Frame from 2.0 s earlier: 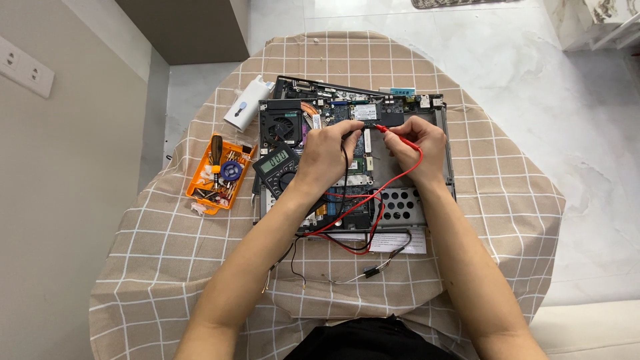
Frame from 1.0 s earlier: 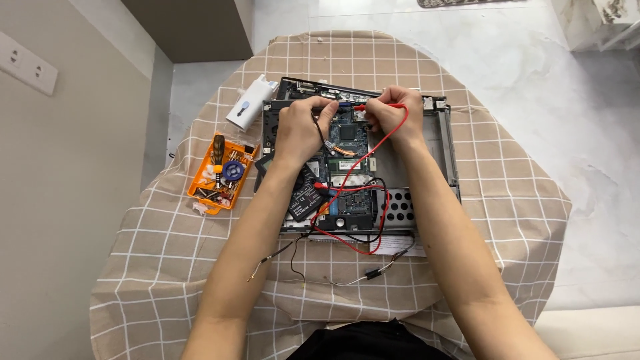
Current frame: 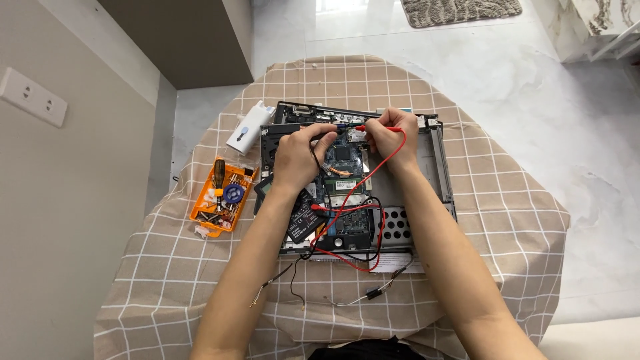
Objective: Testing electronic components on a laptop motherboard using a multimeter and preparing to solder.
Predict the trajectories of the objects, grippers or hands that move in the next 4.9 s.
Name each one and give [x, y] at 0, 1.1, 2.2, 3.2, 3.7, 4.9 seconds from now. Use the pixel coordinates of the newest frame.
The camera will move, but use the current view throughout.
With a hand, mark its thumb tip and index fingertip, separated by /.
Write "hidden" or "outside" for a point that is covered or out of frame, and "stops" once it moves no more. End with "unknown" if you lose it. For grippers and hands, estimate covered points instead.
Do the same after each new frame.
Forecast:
black digital multimeter: [292, 206] [292, 206] [297, 205] [323, 191] [372, 248] [368, 238]
red test probe: [377, 128] [381, 118] [327, 207] [350, 190] [451, 269] [491, 305]
black test probe: [328, 130] [274, 146] [260, 208] [288, 249] [289, 328] [283, 314]
left hand: [334, 135]/[335, 129] [286, 139]/[290, 151] [285, 205]/[282, 202] [325, 236]/[319, 217] [340, 323]/[352, 261] [332, 297]/[333, 235]
right hand: [371, 125]/[371, 130] [404, 109]/[372, 113] [294, 244]/[316, 220] [324, 204]/[334, 220] [428, 289]/[435, 276] [427, 325]/[435, 319]

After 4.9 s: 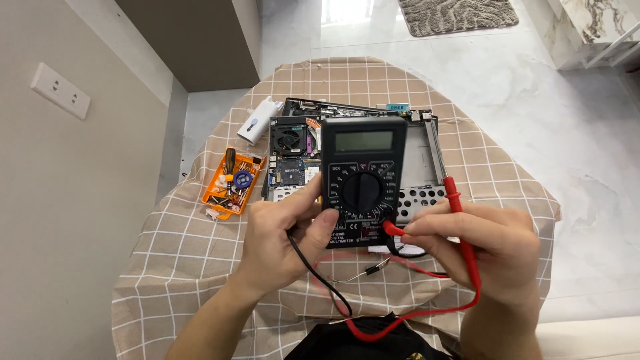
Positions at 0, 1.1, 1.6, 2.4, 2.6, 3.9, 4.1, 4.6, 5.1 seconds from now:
black digital multimeter: [361, 182] [389, 208] [403, 176] [409, 181] [437, 212] [424, 213] [425, 215] [420, 209] [386, 181]
red test probe: [459, 220] [486, 178] [365, 146] [369, 139] [380, 160] [362, 160] [363, 161] [366, 154] [374, 166]
black test probe: [287, 230] [301, 250] [327, 219] [308, 199] [311, 217] hidden hidden hidden hidden
left hand: [328, 218]/[330, 168] [346, 239]/[345, 188] [374, 187]/[368, 177] [395, 197]/[371, 213] [417, 239]/[396, 235] [395, 253]/[374, 276] [394, 258]/[376, 277] [397, 237]/[396, 224] [374, 196]/[376, 185]
right hand: [408, 244]/[414, 234] [490, 224]/[478, 135] [448, 211]/[361, 134] [400, 191]/[368, 145] [449, 271]/[387, 167] [447, 241]/[368, 163] [454, 262]/[370, 166] [442, 258]/[374, 155] [411, 208]/[350, 136]

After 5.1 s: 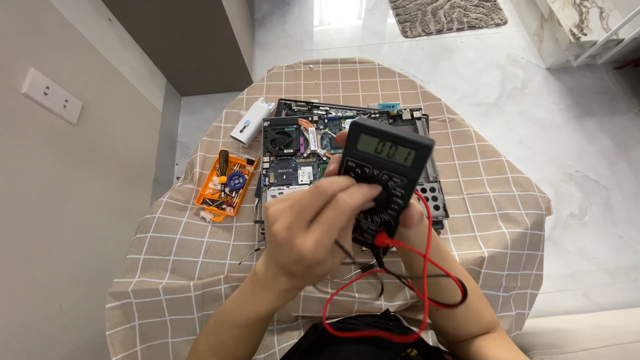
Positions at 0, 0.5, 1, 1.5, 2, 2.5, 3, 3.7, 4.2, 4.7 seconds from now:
black digital multimeter: [380, 183] [347, 168] [322, 181] [308, 161] stops
red test probe: [369, 167] [375, 172] [403, 189] [397, 193] [390, 198] [387, 210] [384, 207] [382, 205] [379, 205] [379, 192]
black test probe: hidden hidden [308, 193] [305, 183] [341, 177] [347, 197] [350, 199] stops
left hand: [368, 198]/[370, 187] [341, 176]/[344, 172] [320, 182]/[320, 180] [316, 185]/[331, 153] [335, 192]/[329, 188] [357, 195]/[353, 195] [360, 205]/[355, 204] stops
right hand: [405, 210]/[344, 137] [361, 201]/[348, 162] [397, 178]/[386, 184] [382, 187]/[389, 188] [379, 201]/[390, 197] [376, 208]/[385, 210] [375, 200]/[387, 206] [371, 199]/[383, 204] [368, 201]/[371, 201] [368, 192]/[369, 196]

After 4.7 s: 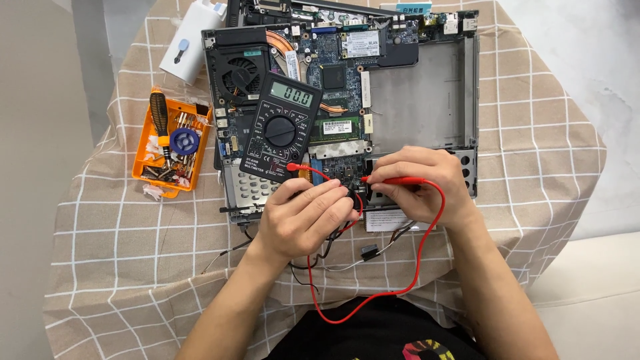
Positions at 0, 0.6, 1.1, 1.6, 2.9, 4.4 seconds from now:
red test probe: [390, 180] [390, 177] [391, 176] [396, 160] [378, 152] [386, 150]
left hand: [360, 208]/[353, 202] [359, 204]/[352, 197] [363, 195]/[353, 191] [361, 181]/[351, 175] [357, 189]/[350, 184] [344, 191]/[346, 191]
right hand: [373, 179]/[375, 186] [372, 175]/[374, 182] [373, 176]/[374, 180] [378, 158]/[379, 163] [356, 159]/[366, 156] [361, 154]/[377, 157]

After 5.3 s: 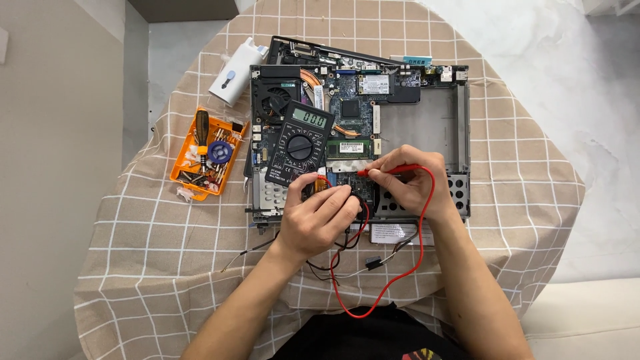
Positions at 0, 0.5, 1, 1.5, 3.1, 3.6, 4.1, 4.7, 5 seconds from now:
black digital multimeter: [300, 146] [300, 146] [300, 146] [300, 146] [300, 146] [284, 142] [314, 98] outside outside
red test probe: [387, 171] [388, 172] [385, 173] [385, 172] [348, 186] [288, 109] [343, 72] [405, 91] [429, 99]
black test probe: [348, 202] [348, 202] [348, 203] [348, 203] [339, 210] [306, 124] hidden hidden hidden
left hand: [353, 201]/[353, 201] [353, 200]/[353, 199] [351, 202]/[354, 201] [351, 201]/[354, 200] [342, 215]/[349, 209] unknown
right hand: [368, 172]/[381, 173] [368, 172]/[381, 175] [366, 171]/[378, 174] [366, 173]/[379, 174] [349, 241]/[333, 173] [237, 180]/[278, 113] [299, 146]/[319, 71] unknown

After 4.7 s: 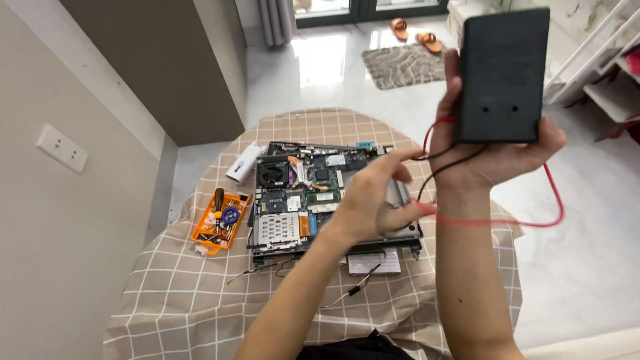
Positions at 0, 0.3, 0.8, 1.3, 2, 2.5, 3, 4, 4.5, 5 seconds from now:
black digital multimeter: [502, 77] [430, 101] [381, 167] [384, 178] [455, 141] [465, 152] [434, 140] [351, 151] [274, 177] [301, 140]
red test probe: [353, 160] [371, 165] [399, 172] [413, 180] hidden hidden hidden [345, 155] [338, 61] [323, 83]
black test probe: hidden hidden hidden hidden hidden hidden hidden [350, 167] [324, 62] [310, 82]
laptop base with exposed motherboard: [335, 200] [335, 200] [319, 199] [321, 194] [335, 135] [334, 142] [328, 144] [327, 183] [331, 180] [309, 167]
left hand: [434, 216]/[418, 147] [309, 193]/[300, 148] [263, 193]/[246, 194] [253, 184]/[244, 192] [248, 153]/[243, 144] [260, 163]/[244, 151] [262, 165]/[256, 153] [278, 181]/[269, 186] [260, 169]/[249, 185] [304, 218]/[305, 157]
right hand: [541, 119]/[516, 50] [451, 116]/[445, 87] [373, 184]/[389, 164] [391, 179]/[402, 167] [467, 147]/[445, 134] [469, 150]/[447, 138] [452, 143]/[431, 137] [333, 170]/[337, 173] [338, 109]/[342, 87] [342, 109]/[328, 102]

